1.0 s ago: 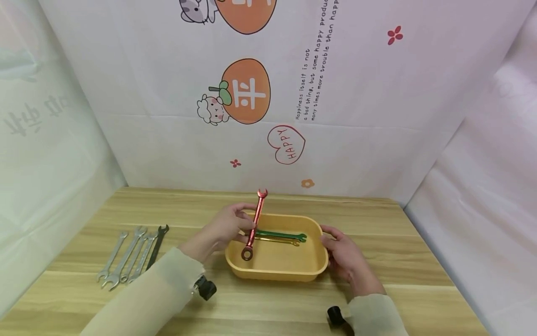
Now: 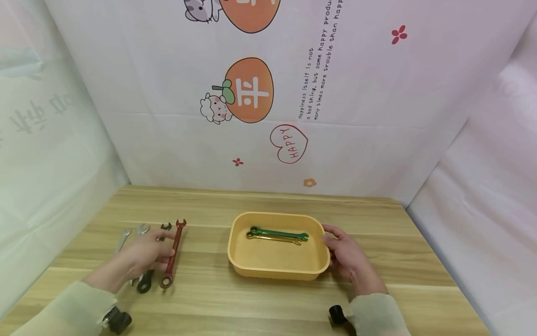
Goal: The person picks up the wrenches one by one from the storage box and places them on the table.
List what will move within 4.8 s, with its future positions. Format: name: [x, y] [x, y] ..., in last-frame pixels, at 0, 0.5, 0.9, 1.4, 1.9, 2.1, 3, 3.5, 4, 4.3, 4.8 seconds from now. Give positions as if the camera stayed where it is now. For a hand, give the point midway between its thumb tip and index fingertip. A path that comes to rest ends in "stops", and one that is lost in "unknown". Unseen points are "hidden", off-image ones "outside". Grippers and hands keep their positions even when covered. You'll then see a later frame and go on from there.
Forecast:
left hand: [180, 243] [176, 250] [173, 248] [179, 248] [180, 243] [197, 230] [278, 219] [284, 227] [286, 235] [287, 242] [284, 247]

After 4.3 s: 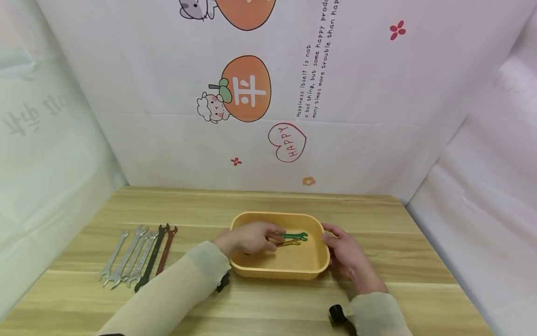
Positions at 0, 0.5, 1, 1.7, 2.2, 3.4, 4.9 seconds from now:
gold combination wrench: [276, 245] [276, 248] [275, 247] [274, 237] [263, 226] [181, 253] [173, 259]
left hand: [286, 242] [283, 247] [280, 246] [282, 234] [270, 220] [186, 242] [183, 247]

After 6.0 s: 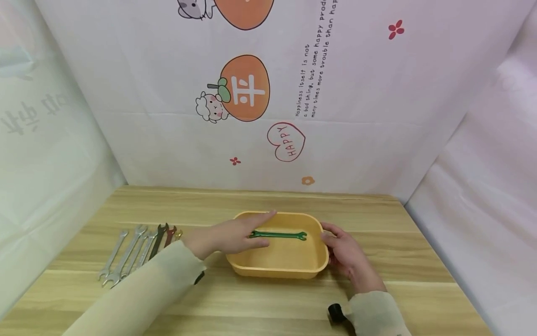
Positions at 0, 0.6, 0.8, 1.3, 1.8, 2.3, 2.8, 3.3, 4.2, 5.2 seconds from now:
green combination wrench: [279, 235] [279, 236] [278, 239] [275, 243] [274, 244] [274, 245] [272, 243] [271, 236] [221, 203] [186, 255]
left hand: [277, 227] [288, 233] [290, 238] [286, 246] [282, 240] [281, 245] [279, 244] [279, 231] [227, 196] [192, 245]

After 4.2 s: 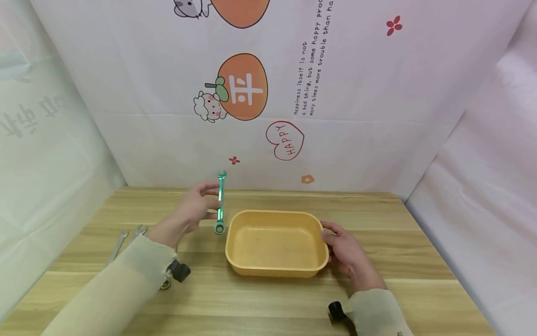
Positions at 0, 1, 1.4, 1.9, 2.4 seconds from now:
green combination wrench: [221, 203] [186, 255] [185, 257] [185, 257] hidden
left hand: [227, 195] [192, 245] [190, 248] [196, 245] unknown

